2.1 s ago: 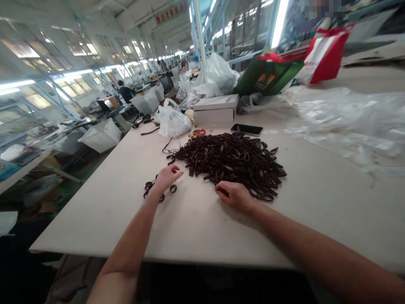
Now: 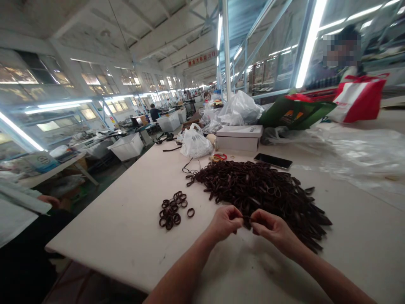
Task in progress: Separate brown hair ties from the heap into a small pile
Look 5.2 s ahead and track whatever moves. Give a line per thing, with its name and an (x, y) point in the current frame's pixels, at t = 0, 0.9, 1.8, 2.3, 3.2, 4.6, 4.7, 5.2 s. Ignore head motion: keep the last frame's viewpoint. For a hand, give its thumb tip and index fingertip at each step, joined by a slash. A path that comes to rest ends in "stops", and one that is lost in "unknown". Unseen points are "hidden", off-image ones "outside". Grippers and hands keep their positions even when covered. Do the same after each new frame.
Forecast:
brown hair tie: (247, 220) (246, 217) (198, 202) stops
brown hair tie: hidden hidden hidden (236, 216) (246, 226) (234, 218) (212, 209) hidden
left hand: (242, 224)/(241, 222) (239, 217)/(241, 213) (188, 184)/(187, 182) (229, 215)/(227, 213) (248, 235)/(244, 231) (224, 216)/(225, 211) (206, 211)/(207, 207) (183, 187)/(183, 185)
right hand: (252, 226)/(252, 227) (252, 220)/(247, 218) (243, 230)/(241, 233) (244, 218)/(238, 209) (248, 226)/(243, 224) (244, 226)/(241, 222) (244, 227)/(240, 222) (244, 226)/(239, 226)

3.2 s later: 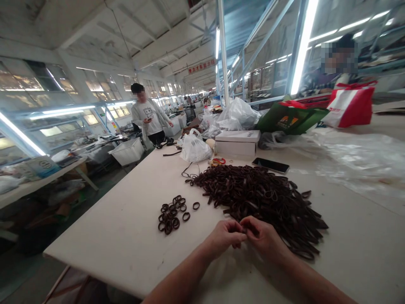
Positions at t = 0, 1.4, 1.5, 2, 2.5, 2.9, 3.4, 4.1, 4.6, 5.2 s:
brown hair tie: (244, 230) (232, 221) (210, 212) hidden hidden hidden hidden hidden hidden hidden
left hand: (246, 238)/(242, 235) (222, 219)/(223, 215) (205, 214)/(206, 210) (183, 190)/(183, 189) (187, 184)/(188, 183) (218, 205)/(217, 204) (240, 230)/(236, 227) (241, 232)/(239, 227) (236, 229)/(234, 229) (242, 229)/(239, 229)
right hand: (246, 229)/(241, 228) (242, 229)/(239, 225) (242, 231)/(239, 225) (242, 230)/(238, 230) (243, 231)/(237, 231) (241, 225)/(235, 214) (241, 224)/(235, 222) (245, 226)/(240, 225) (248, 232)/(244, 231) (247, 230)/(248, 232)

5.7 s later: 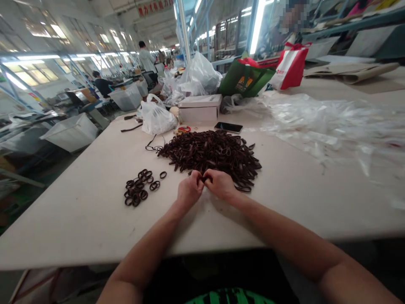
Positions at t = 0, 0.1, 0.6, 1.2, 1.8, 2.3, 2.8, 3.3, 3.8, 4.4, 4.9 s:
brown hair tie: hidden hidden hidden hidden (199, 185) (197, 186) (203, 186) (200, 183) (155, 179) hidden hidden
left hand: (198, 180)/(199, 178) (197, 180)/(198, 175) (191, 187)/(192, 183) (187, 184)/(181, 185) (203, 190)/(197, 191) (195, 185)/(194, 186) (201, 187)/(200, 187) (194, 184)/(195, 181) (153, 178)/(154, 177) (177, 167)/(177, 168) (206, 184)/(204, 183)
right hand: (208, 180)/(204, 179) (207, 180)/(205, 179) (204, 185)/(204, 182) (205, 180)/(202, 177) (203, 186)/(197, 185) (203, 191)/(200, 191) (206, 188)/(206, 186) (205, 186)/(204, 184) (203, 189)/(201, 190) (204, 189)/(200, 190) (204, 180)/(200, 179)

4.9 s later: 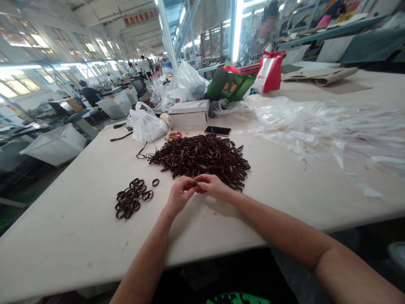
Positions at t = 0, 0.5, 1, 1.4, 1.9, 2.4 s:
right hand: (196, 185)/(193, 184) (202, 186)/(196, 186) (199, 192)/(198, 190) (197, 194)/(199, 194) (203, 186)/(201, 184) (200, 187)/(200, 185)

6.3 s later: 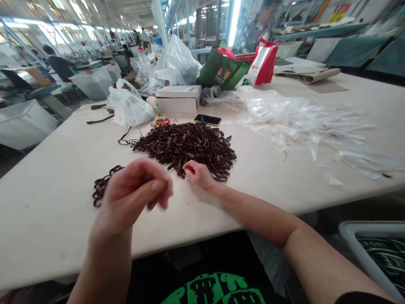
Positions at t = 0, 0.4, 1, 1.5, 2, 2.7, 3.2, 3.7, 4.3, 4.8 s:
brown hair tie: hidden (185, 168) (181, 170) (185, 172) (185, 174) (183, 175) (184, 175) (183, 174) (118, 168) hidden
left hand: (160, 174)/(164, 171) (185, 167)/(179, 167) (180, 175)/(179, 178) (185, 176)/(180, 178) (188, 179)/(183, 181) (181, 175)/(181, 176) (179, 175)/(180, 175) (177, 176)/(179, 176) (121, 167)/(122, 164) (154, 161)/(153, 161)

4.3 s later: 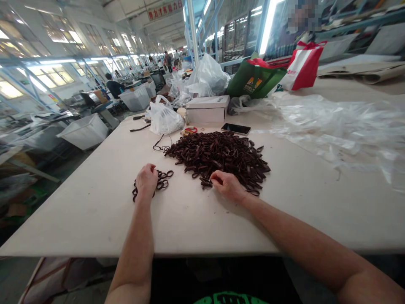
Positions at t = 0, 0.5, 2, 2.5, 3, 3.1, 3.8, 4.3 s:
brown hair tie: hidden hidden hidden hidden (211, 181) (208, 181) (209, 183) (161, 177)
left hand: (156, 170)/(156, 168) (183, 167)/(182, 167) unknown

